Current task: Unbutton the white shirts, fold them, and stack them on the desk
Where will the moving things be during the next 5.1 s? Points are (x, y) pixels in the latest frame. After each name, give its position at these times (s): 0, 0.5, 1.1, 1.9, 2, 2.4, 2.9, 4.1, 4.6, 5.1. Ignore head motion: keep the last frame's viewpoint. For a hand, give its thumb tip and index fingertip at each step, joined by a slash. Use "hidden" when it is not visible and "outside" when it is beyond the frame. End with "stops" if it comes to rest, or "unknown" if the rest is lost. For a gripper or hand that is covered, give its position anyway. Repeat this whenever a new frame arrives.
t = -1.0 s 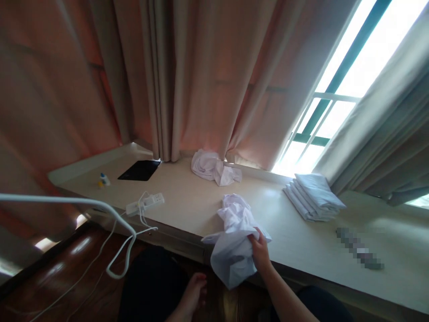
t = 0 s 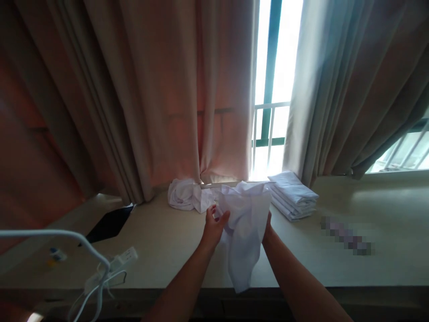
white long-sleeved shirt: (244, 225) (230, 245) (229, 254) (227, 241) (227, 235) (224, 236) (225, 234) (224, 243) stops
left hand: (227, 211)/(216, 207) (222, 249)/(222, 254) (218, 267)/(220, 265) (223, 221)/(227, 223) (225, 220)/(228, 223) (216, 219)/(217, 221) (220, 218)/(223, 219) (221, 221)/(223, 224) stops

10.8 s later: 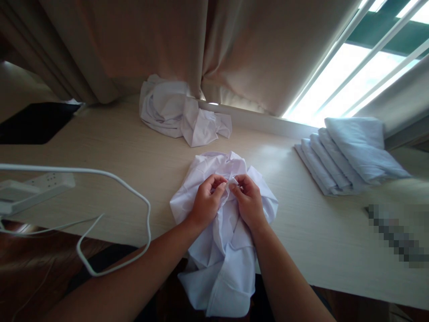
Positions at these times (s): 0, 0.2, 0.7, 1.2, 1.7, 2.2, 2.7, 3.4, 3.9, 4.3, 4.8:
left hand: (225, 183)/(228, 183) (223, 181)/(229, 182) (231, 185)/(233, 184) stops

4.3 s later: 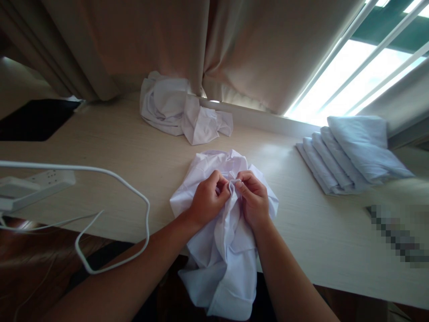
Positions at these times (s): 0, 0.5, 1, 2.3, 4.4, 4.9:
white long-sleeved shirt: (226, 227) (227, 227) (226, 227) (225, 220) outside hidden
left hand: (232, 185)/(227, 187) (234, 185)/(235, 184) (235, 186)/(239, 177) (202, 159)/(210, 169) (168, 300)/(175, 265) unknown
right hand: (238, 182)/(238, 185) (240, 179)/(236, 182) (235, 181)/(241, 182) (250, 177)/(258, 169) (318, 293)/(318, 287) unknown

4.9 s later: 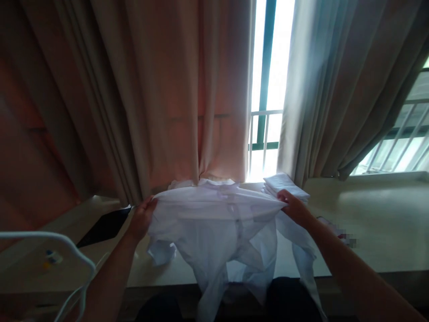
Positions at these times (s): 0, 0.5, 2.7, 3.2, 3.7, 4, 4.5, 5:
white long-sleeved shirt: (220, 228) (219, 276) (234, 249) (234, 246) (240, 237) (237, 261) (237, 249) (228, 251)
left hand: (163, 200)/(166, 201) (196, 223)/(194, 229) (174, 183)/(176, 185) (174, 177)/(175, 179) (173, 192)/(172, 194) (185, 211)/(183, 216) (174, 212)/(167, 221) (205, 208)/(203, 205)

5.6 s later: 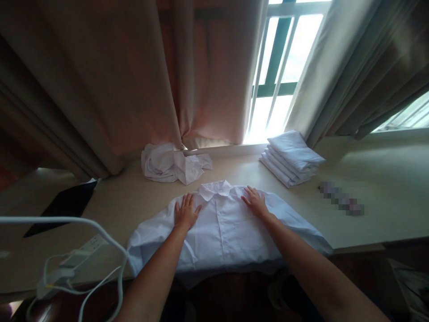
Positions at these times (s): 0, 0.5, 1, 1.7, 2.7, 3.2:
right hand: (245, 197)/(247, 189) (331, 257)/(323, 255) (325, 222)/(321, 222) outside (427, 240)/outside outside

